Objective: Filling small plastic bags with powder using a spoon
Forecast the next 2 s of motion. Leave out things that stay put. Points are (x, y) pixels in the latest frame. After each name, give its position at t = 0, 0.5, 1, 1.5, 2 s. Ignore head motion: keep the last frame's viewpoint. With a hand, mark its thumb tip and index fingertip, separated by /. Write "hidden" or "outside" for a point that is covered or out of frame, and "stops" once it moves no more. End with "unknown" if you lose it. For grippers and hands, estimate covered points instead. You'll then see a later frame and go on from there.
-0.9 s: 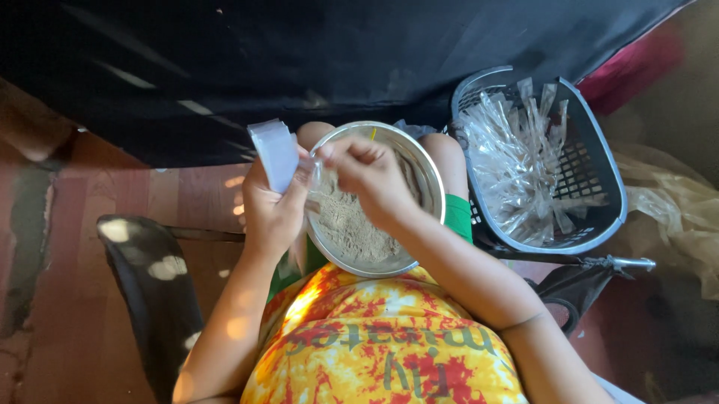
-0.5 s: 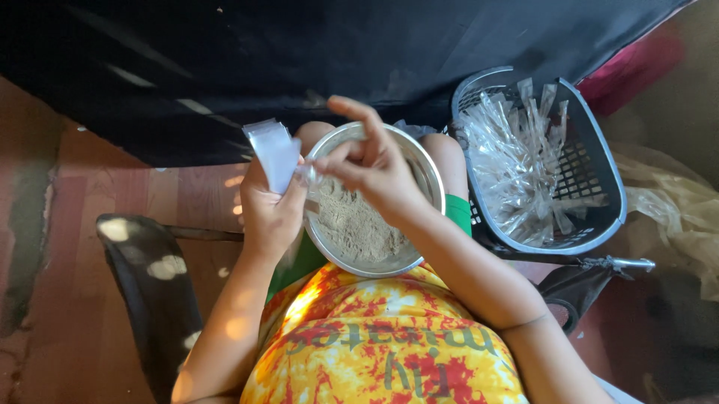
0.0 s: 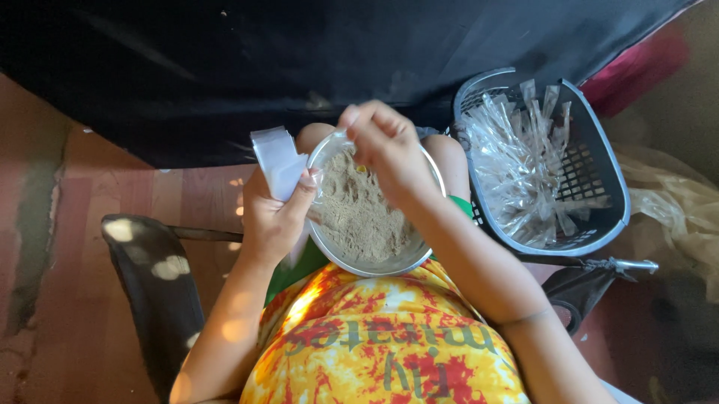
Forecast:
stack of empty small plastic bags: (279, 163) (295, 176) (252, 173) (279, 182) (277, 183)
small clear plastic bag of powder: (324, 160) (364, 115) (539, 65) hidden hidden
left hand: (309, 174)/(305, 177) (328, 191)/(323, 173) (286, 178)/(281, 169) (309, 195)/(297, 204) (312, 198)/(293, 213)
right hand: (346, 113)/(346, 126) (376, 84)/(376, 89) (538, 68)/(553, 51) (448, 144)/(464, 137) (440, 146)/(444, 140)

